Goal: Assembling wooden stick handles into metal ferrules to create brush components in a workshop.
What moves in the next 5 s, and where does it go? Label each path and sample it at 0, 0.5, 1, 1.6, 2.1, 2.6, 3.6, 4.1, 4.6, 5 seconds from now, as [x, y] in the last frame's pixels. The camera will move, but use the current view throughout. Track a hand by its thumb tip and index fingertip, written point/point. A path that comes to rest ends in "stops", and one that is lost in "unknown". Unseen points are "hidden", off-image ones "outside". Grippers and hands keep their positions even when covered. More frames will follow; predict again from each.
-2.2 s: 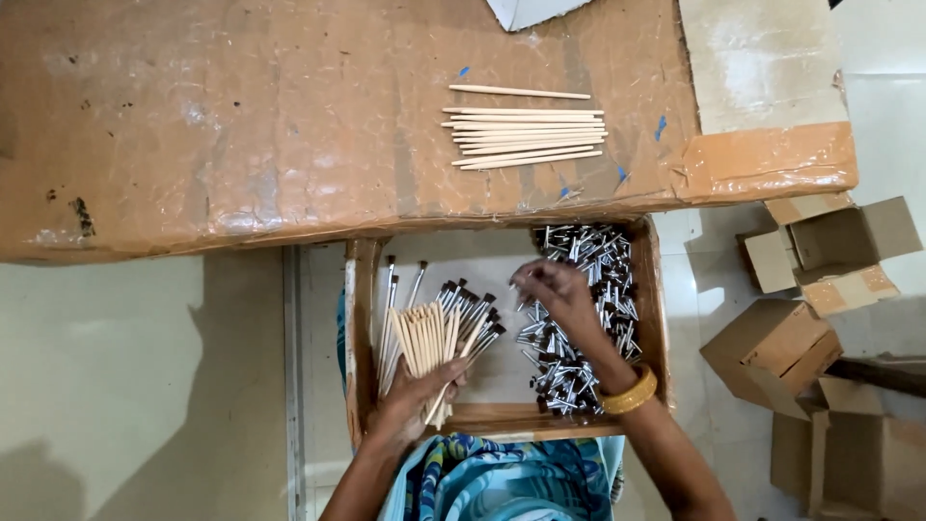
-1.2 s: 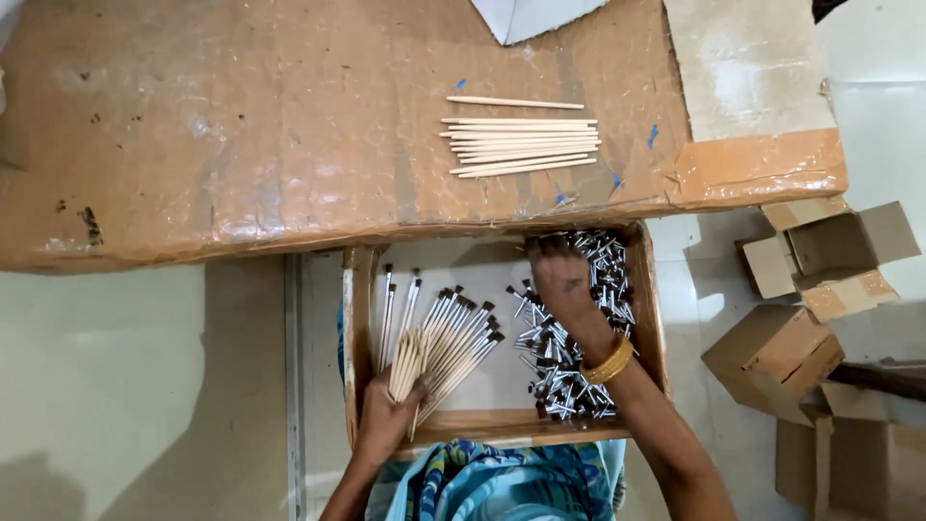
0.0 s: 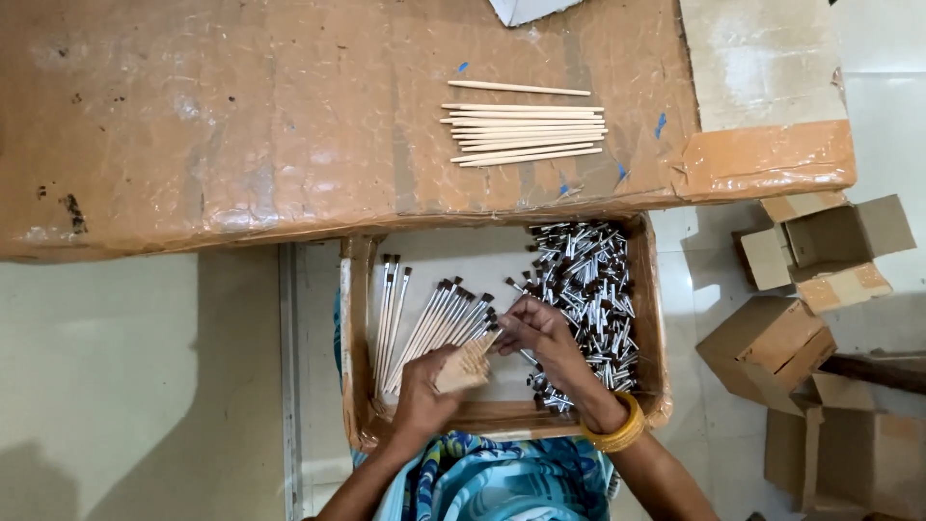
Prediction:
bundle of wooden stick handles: [462, 369] [410, 361] [436, 345] [478, 381] [420, 342] [436, 347] [469, 385] [413, 357] [436, 345] [437, 348]
pile of assembled brushes: [431, 327] [431, 327] [431, 327] [431, 327] [406, 305] stops
wooden brush handle: hidden hidden hidden hidden hidden [478, 358] [486, 355] [452, 344] hidden hidden
left hand: [463, 385]/[475, 361] [434, 376]/[434, 374] [469, 365]/[473, 353] [463, 404]/[468, 372] [442, 360]/[426, 331] [469, 372]/[474, 357] [475, 389]/[481, 365] [432, 375]/[433, 367] [464, 363]/[475, 353] [467, 368]/[476, 359]
right hand: [507, 320]/[501, 324] [543, 266]/[542, 256] [525, 303]/[522, 306] [552, 268]/[542, 252] [532, 280]/[531, 275] [527, 306]/[527, 312] [512, 329]/[510, 334] [539, 295]/[521, 280] [529, 304]/[523, 303] [519, 316]/[518, 318]

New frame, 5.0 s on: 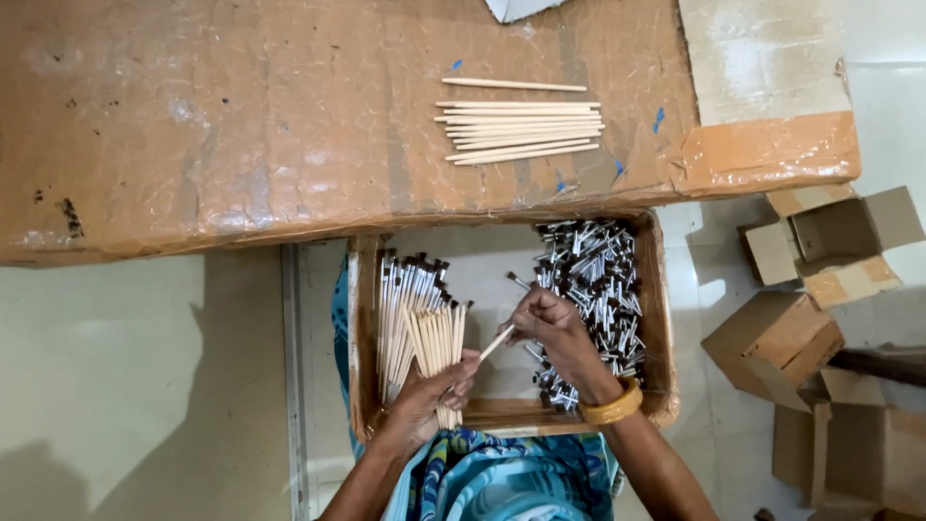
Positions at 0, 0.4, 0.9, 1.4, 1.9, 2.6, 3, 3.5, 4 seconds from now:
bundle of wooden stick handles: [437, 347] [429, 361] [430, 347] [442, 352] [419, 361] [439, 344] [451, 352] [433, 419] [443, 342]
left hand: [467, 367]/[476, 358] [445, 374]/[443, 354] [460, 364]/[471, 356] [472, 369]/[460, 362] [427, 380]/[413, 347] [470, 368]/[476, 355] [479, 367]/[476, 357] [486, 380]/[467, 367] [469, 362]/[467, 353]
right hand: [519, 314]/[518, 317] [536, 294]/[532, 276] [522, 298]/[515, 297] [516, 314]/[515, 318] [550, 253]/[552, 247] [530, 300]/[522, 303] [517, 310]/[512, 314] [491, 318]/[456, 327] [538, 275]/[535, 258]

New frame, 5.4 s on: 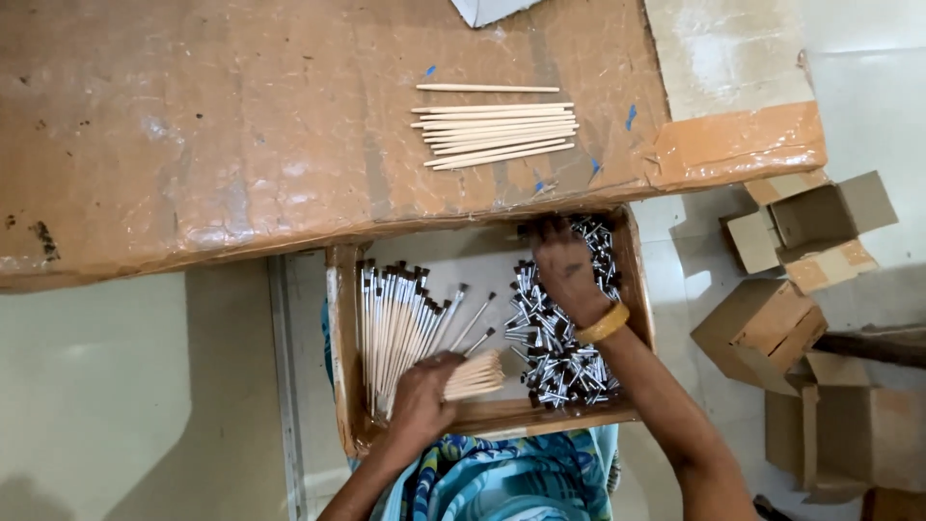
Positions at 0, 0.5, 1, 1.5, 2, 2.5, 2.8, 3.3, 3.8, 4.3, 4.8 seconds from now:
bundle of wooden stick handles: [473, 376] [404, 352] [393, 348] [420, 344] [447, 372] [409, 349] [415, 348] [447, 388] [400, 349] [419, 353] [395, 363]
pile of assembled brushes: [396, 321] [377, 310] [367, 323] stops
wooden brush handle: hidden hidden hidden hidden hidden hidden hidden hidden [437, 352] [459, 349] hidden
left hand: [445, 390]/[467, 365] [424, 362]/[426, 352] [415, 357]/[420, 346] [447, 357]/[458, 348] [436, 379]/[438, 357] [442, 365]/[439, 358] [443, 361]/[454, 356] [437, 392]/[437, 359] [431, 364]/[437, 351] [446, 369]/[415, 359] [418, 373]/[424, 365]
right hand: [546, 253]/[536, 222] [522, 256]/[513, 246] [514, 260]/[501, 254] [511, 290]/[506, 292] [467, 304]/[467, 312] [480, 286]/[477, 287] [505, 294]/[500, 295] [478, 313]/[475, 320] [472, 295]/[472, 291] [484, 314]/[479, 315] [484, 262]/[483, 254]

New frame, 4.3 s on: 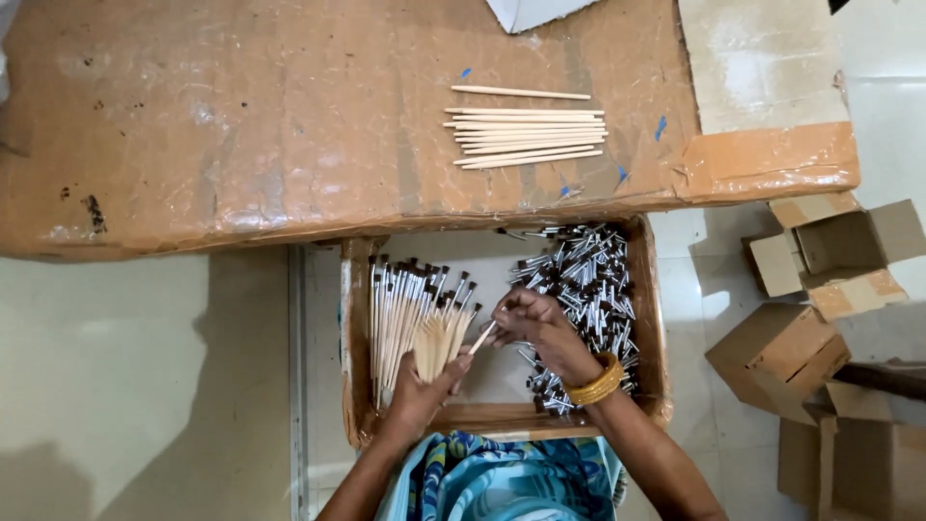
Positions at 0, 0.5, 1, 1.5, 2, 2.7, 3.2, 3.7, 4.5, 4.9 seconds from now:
bundle of wooden stick handles: [435, 349] [412, 356] [428, 344] [436, 370] [425, 340] [435, 343] [479, 395] [400, 349] [438, 330] [414, 343]
bunch of wooden stick handles: [527, 133] [527, 133] [527, 133] [527, 133] [527, 133] [527, 133] [527, 133] [529, 134] [447, 336] hidden
wooden brush handle: hidden hidden hidden hidden [466, 347] [479, 351] [481, 350] [479, 367] hidden hidden
left hand: [461, 365]/[431, 354] [435, 368]/[440, 360] [459, 364]/[467, 352] [439, 383]/[443, 362] [454, 361]/[462, 359] [465, 361]/[475, 354] [472, 395]/[472, 362] [429, 358]/[433, 351] [472, 331]/[466, 316] [442, 325]/[435, 323]
right hand: [503, 312]/[498, 314] [505, 262]/[504, 254] [515, 297]/[510, 303] [530, 264]/[532, 265] [516, 282]/[515, 280] [536, 295]/[530, 299] [505, 317]/[502, 321] [564, 156]/[559, 84] [484, 353]/[482, 326] [510, 326]/[484, 322]

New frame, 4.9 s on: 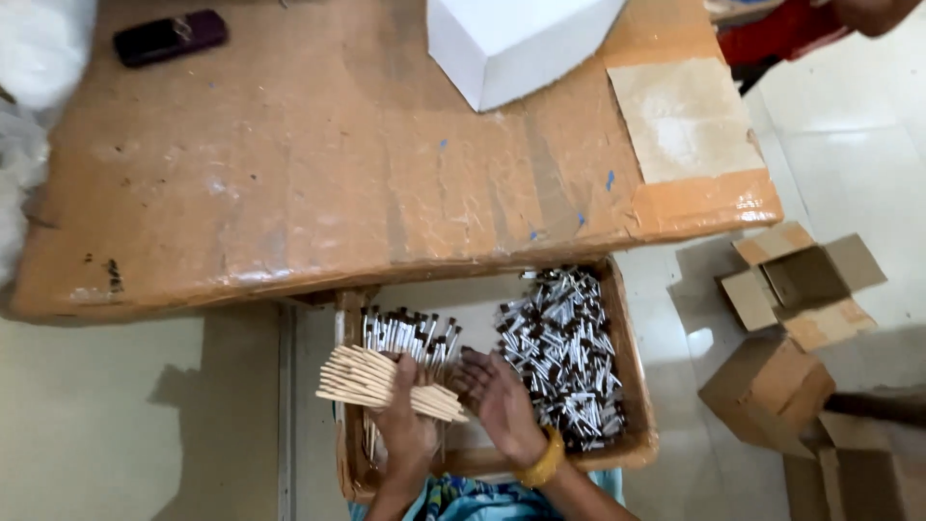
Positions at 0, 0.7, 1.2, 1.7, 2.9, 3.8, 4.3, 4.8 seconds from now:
bundle of wooden stick handles: [388, 385] [472, 431] [412, 392] [416, 377] [393, 391] [443, 411] [404, 390] [407, 390]
wooden brush handle: hidden hidden hidden hidden hidden [464, 375] [454, 392] [454, 392]
left hand: [413, 366]/[407, 365] [492, 471]/[500, 465] [424, 409]/[418, 389] [441, 394]/[448, 396] [423, 398]/[421, 399] [429, 424]/[437, 393] [430, 405]/[382, 409] [433, 400]/[401, 395]
right hand: [477, 363]/[454, 362] [480, 450]/[439, 432] [508, 316]/[498, 306] [508, 311]/[509, 308] [490, 298]/[494, 288] [478, 347]/[478, 355] [514, 306]/[503, 295] [506, 317]/[494, 304]

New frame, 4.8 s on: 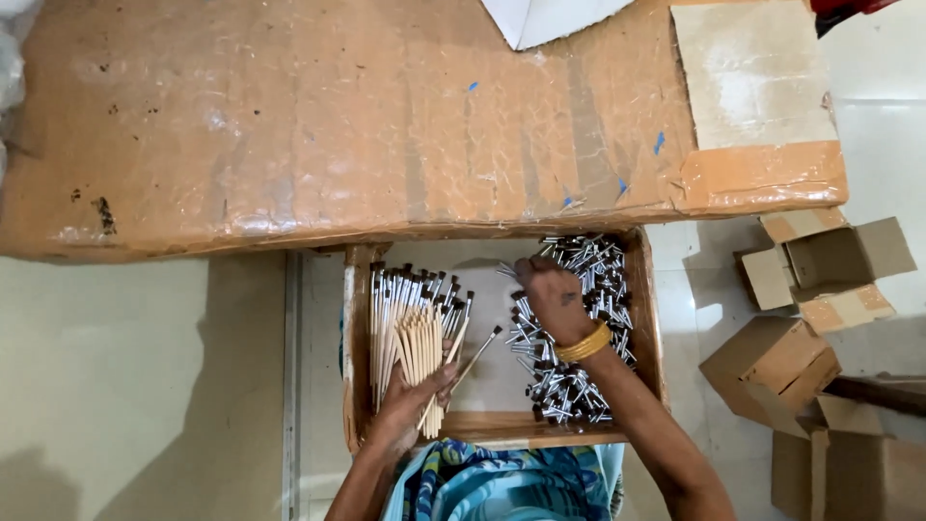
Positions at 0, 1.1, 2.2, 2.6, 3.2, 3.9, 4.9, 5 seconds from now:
bundle of wooden stick handles: [421, 356] [429, 371] [430, 363] [415, 369] [430, 349] [421, 363] [437, 359] [460, 383]
wooden brush handle: hidden hidden [474, 354] [466, 372] hidden hidden hidden hidden
left hand: [448, 369]/[414, 360] [445, 387]/[443, 364] [464, 371]/[455, 370] [424, 383]/[421, 359] [455, 364]/[470, 362] [441, 378]/[438, 359] [466, 371]/[459, 358] [460, 381]/[468, 363]
right hand: [532, 289]/[520, 273] [484, 301]/[489, 300] [503, 315]/[502, 319] [486, 289]/[494, 283] [513, 302]/[508, 305] [501, 266]/[504, 253] [501, 316]/[501, 320] [497, 318]/[494, 322]

